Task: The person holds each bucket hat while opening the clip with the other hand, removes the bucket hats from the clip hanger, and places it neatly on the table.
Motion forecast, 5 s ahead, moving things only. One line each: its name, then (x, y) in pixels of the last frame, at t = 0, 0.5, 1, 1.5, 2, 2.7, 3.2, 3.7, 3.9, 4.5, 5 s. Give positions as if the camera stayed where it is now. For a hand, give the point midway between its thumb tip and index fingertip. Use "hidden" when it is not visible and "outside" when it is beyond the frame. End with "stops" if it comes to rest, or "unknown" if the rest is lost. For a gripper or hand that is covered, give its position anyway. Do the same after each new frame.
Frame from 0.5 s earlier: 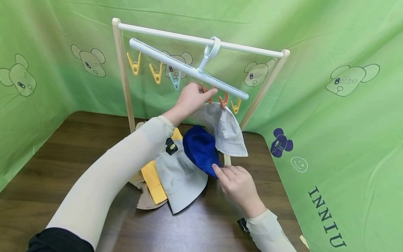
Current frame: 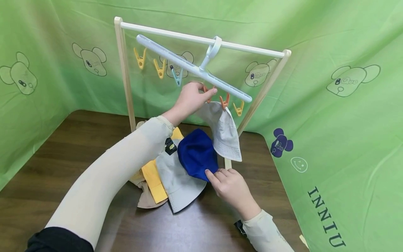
left hand: (223, 95) (222, 96) (209, 105) (185, 121) (174, 137) (163, 139) (156, 134) (155, 135) (155, 135) stops
right hand: (221, 173) (217, 177) (217, 180) (221, 179) (216, 181) (215, 176) (218, 168) (211, 177) (211, 179) (205, 188) (206, 189)

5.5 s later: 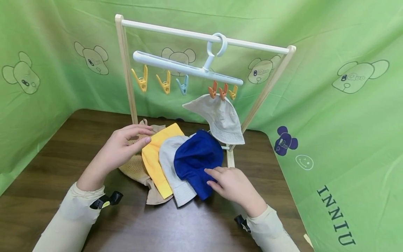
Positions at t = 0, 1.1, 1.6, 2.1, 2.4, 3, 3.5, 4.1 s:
left hand: (162, 138) (168, 142) (172, 145) (184, 144) (200, 139) (230, 128) (240, 115) unknown
right hand: (217, 176) (251, 146) (259, 142) (256, 143) (255, 142) (253, 142) (247, 146) unknown

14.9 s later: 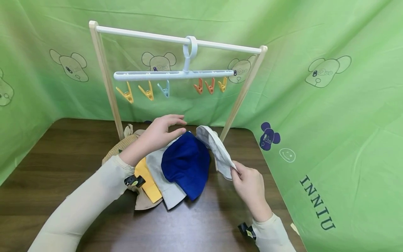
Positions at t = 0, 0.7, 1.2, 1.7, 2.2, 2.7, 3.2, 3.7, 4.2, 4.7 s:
off-white bucket hat: (217, 150) (210, 152) (206, 151) (206, 151) (206, 154) (205, 154) (205, 156) (204, 157) stops
left hand: (197, 127) (177, 138) (170, 143) (162, 150) (155, 153) (151, 156) (153, 155) (154, 154) (150, 151) (146, 150)
right hand: (242, 167) (237, 169) (235, 168) (235, 167) (237, 170) (235, 172) (232, 177) (230, 180) (227, 184) (227, 182)

